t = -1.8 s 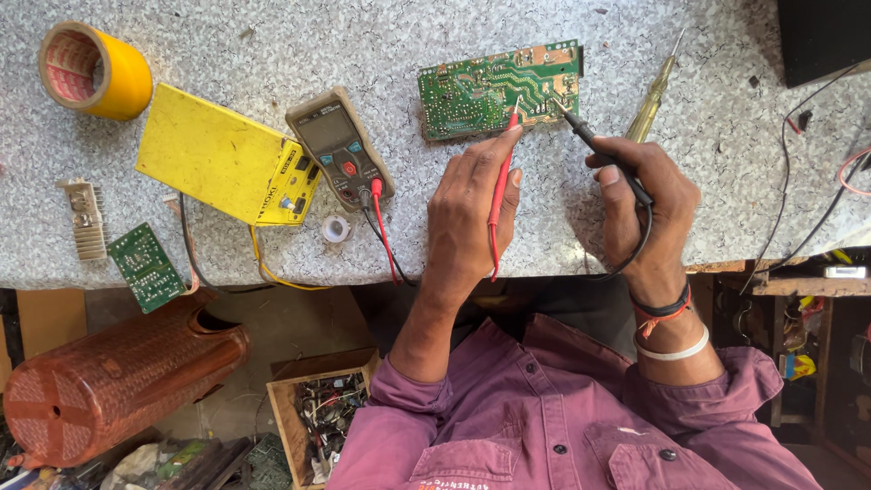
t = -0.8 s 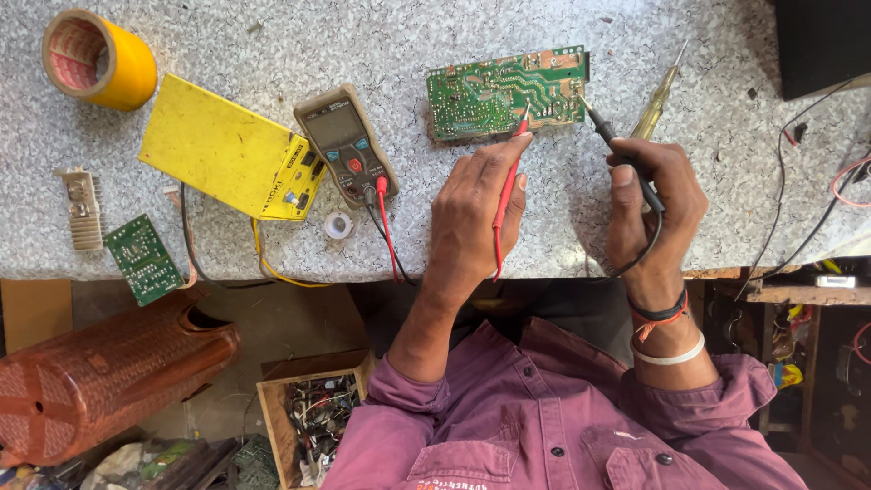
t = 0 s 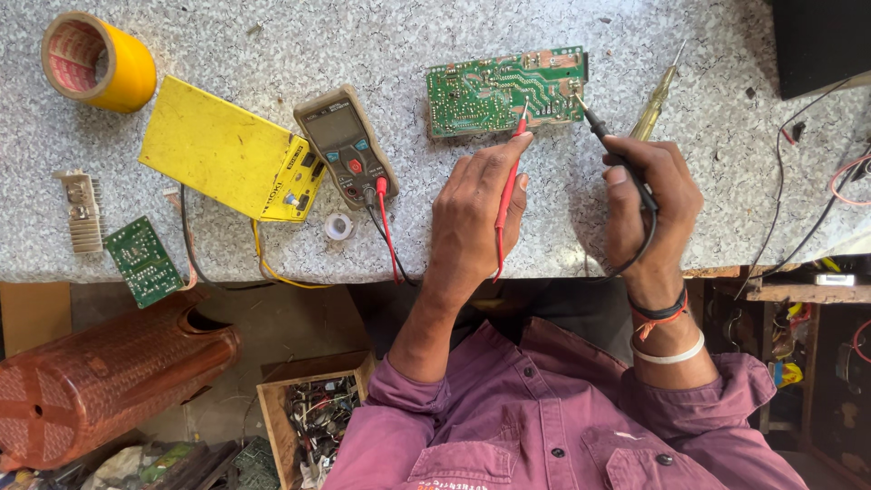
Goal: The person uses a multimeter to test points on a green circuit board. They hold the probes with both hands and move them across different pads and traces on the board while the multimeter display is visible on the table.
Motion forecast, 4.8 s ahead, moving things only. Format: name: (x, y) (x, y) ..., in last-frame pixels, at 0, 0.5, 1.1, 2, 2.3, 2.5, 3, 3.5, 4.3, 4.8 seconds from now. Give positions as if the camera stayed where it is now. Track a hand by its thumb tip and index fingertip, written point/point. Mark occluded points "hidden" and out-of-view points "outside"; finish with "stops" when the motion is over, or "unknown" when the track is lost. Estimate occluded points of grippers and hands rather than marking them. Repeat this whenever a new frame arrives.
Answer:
red multimeter probe: (512, 173) (492, 166) (496, 165) (489, 169) (491, 169) (494, 170) (518, 180) (520, 187) (522, 186) (515, 180)
black multimeter probe: (619, 155) (622, 157) (617, 153) (602, 170) (602, 173) (603, 173) (602, 174) (596, 173) (584, 158) (587, 171)
left hand: (522, 179)/(524, 132) (508, 167)/(494, 124) (511, 170)/(499, 126) (505, 169)/(496, 132) (506, 169)/(499, 131) (510, 169)/(501, 130) (531, 185)/(534, 143) (530, 189)/(535, 156) (533, 191)/(538, 155) (529, 184)/(528, 147)
right hand: (622, 166)/(615, 146) (628, 173)/(616, 151) (626, 168)/(611, 146) (601, 176)/(596, 161) (602, 177)/(595, 165) (604, 177)/(597, 165) (602, 177)/(596, 165) (598, 178)/(589, 155) (578, 175)/(575, 143) (590, 183)/(577, 156)

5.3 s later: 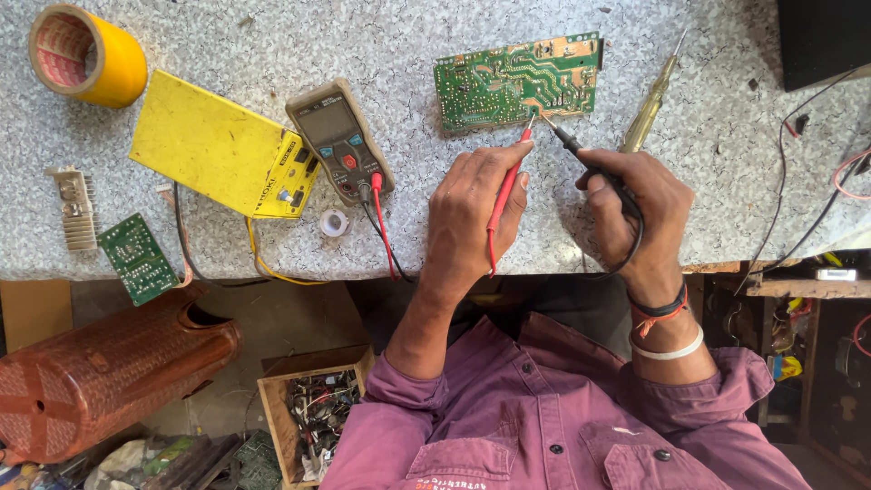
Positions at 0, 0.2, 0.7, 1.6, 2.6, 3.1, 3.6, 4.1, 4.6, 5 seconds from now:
red multimeter probe: (513, 174) (513, 173) (512, 173) (511, 166) (509, 167) (509, 168) (509, 169) (509, 169) (497, 164) (465, 152)
black multimeter probe: (593, 167) (593, 167) (599, 165) (598, 165) (580, 154) (586, 138) stops
left hand: (526, 178)/(527, 141) (527, 179)/(526, 140) (528, 177)/(528, 138) (535, 180)/(519, 129) (532, 174)/(517, 131) (529, 173)/(516, 132) (531, 174)/(517, 133) (530, 173)/(518, 132) (517, 165)/(505, 128) (482, 153)/(461, 111)
right hand: (601, 178)/(589, 154) (599, 179)/(587, 157) (605, 175)/(594, 154) (607, 173)/(592, 150) (580, 171)/(572, 142) (583, 162)/(584, 127) (580, 161)/(579, 124) stops

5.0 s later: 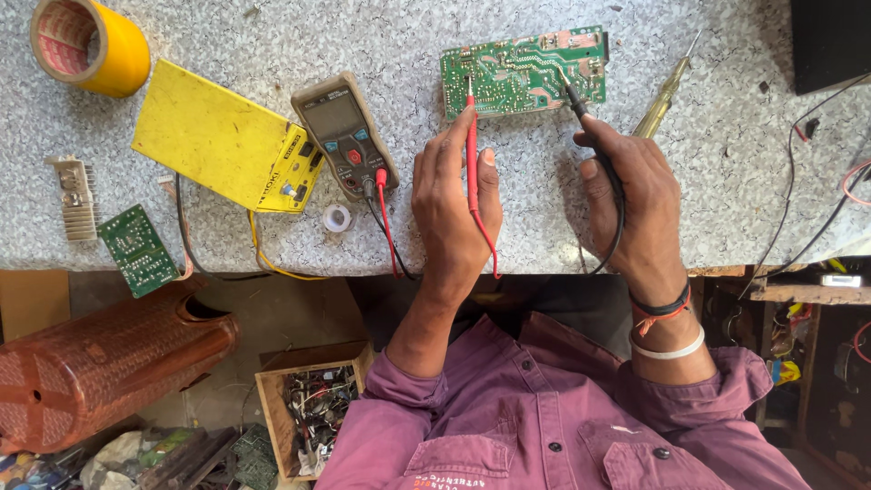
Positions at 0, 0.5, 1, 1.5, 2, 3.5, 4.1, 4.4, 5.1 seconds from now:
red multimeter probe: (471, 150) (469, 149) (497, 169) (537, 192) (513, 167) (534, 179) (496, 161) stops
black multimeter probe: (592, 132) (592, 134) (592, 138) (588, 135) (587, 138) (621, 169) (630, 180) (623, 168) (602, 153)
large green circuit board: (524, 73) (524, 73) (564, 63) (582, 71) (581, 75) (555, 91) stops
left hand: (488, 151)/(467, 108) (486, 150)/(463, 107) (503, 177)/(506, 128) (547, 202)/(559, 156) (522, 176)/(523, 127) (545, 191)/(555, 142) (509, 166)/(505, 123) (509, 175)/(508, 129) (514, 173)/(509, 127)
right hand: (587, 160)/(588, 118) (585, 163)/(588, 121) (584, 164)/(587, 123) (585, 166)/(588, 125) (582, 166)/(586, 126) (607, 162)/(613, 144) (630, 174)/(622, 157) (618, 164)/(614, 145) (590, 165)/(597, 132)

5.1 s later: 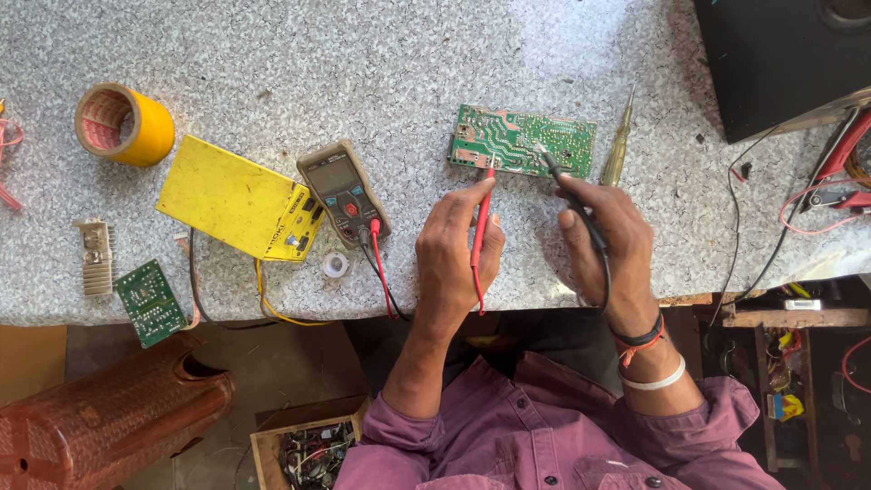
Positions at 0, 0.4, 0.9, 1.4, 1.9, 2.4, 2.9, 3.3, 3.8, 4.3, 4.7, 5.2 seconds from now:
black multimeter probe: (572, 199) (559, 195) (559, 199) (559, 205) (546, 205) (560, 201) stops
large green circuit board: (524, 142) (524, 142) (523, 147) (521, 160) (512, 154) stops
left hand: (495, 219)/(488, 180) (497, 208)/(478, 163) (496, 209)/(479, 164) (494, 209)/(479, 165) (487, 206)/(473, 165) (497, 212)/(485, 166) (501, 217)/(496, 171) stops
right hand: (562, 209)/(565, 180) (554, 211)/(554, 179) (559, 221)/(554, 187) (567, 227)/(557, 196) (550, 224)/(542, 190) (548, 221)/(550, 183) (547, 220)/(550, 185) (550, 219)/(551, 184) stops

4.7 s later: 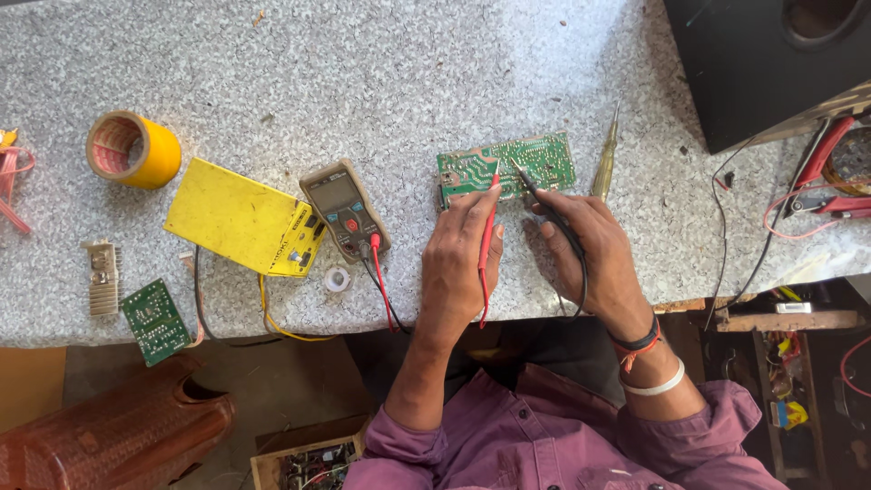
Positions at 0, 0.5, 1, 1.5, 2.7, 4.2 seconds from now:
red multimeter probe: (489, 220) (489, 221) (488, 219) (489, 220) (483, 223) (491, 251)
black multimeter probe: (548, 212) (549, 212) (548, 212) (546, 216) (562, 216) (594, 246)
large green circuit board: (506, 170) (506, 170) (506, 170) (506, 170) (506, 170) (517, 190)
left hand: (499, 227)/(495, 183) (500, 229)/(495, 184) (498, 228)/(494, 184) (498, 229)/(494, 185) (500, 228)/(491, 195) (513, 242)/(508, 225)
right hand: (545, 226)/(543, 192) (543, 225)/(542, 191) (543, 227)/(541, 193) (538, 231)/(538, 192) (554, 228)/(554, 204) (585, 238)/(572, 227)

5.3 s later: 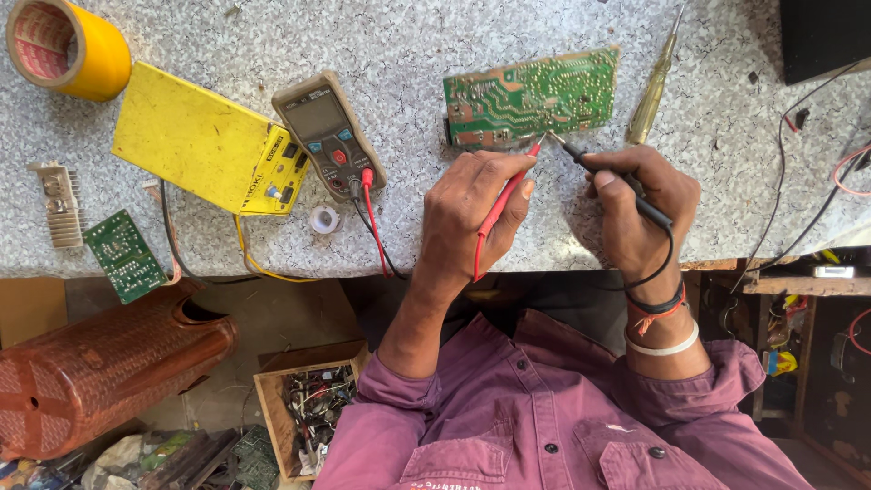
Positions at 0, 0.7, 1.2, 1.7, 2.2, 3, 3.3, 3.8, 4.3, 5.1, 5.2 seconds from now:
red multimeter probe: (508, 192) (509, 189) (508, 193) (508, 196) (510, 187) (506, 192) (506, 188) (481, 171) (496, 168) (504, 174) (503, 173)
black multimeter probe: (614, 184) (618, 188) (618, 190) (619, 192) (614, 186) (612, 187) (617, 181) (599, 164) (595, 177) (588, 174) (588, 174)
large green circuit board: (531, 99) (530, 96) (532, 102) (537, 121) (527, 92) stops
left hand: (533, 183)/(527, 161) (533, 183)/(528, 158) (531, 184)/(531, 163) (531, 181)/(530, 166) (531, 181)/(530, 157) (528, 180)/(526, 163) (526, 179)/(525, 159) (506, 162)/(491, 136) (517, 166)/(503, 136) (520, 171)/(516, 142) (519, 172)/(515, 144)
right hand: (609, 174)/(594, 160) (611, 174)/(599, 160) (610, 175)/(600, 163) (608, 176)/(599, 166) (607, 174)/(599, 163) (605, 174)/(595, 162) (610, 168)/(601, 161) (591, 164)/(590, 143) (589, 179)/(583, 157) (583, 178)/(579, 153) (581, 177)/(575, 152)

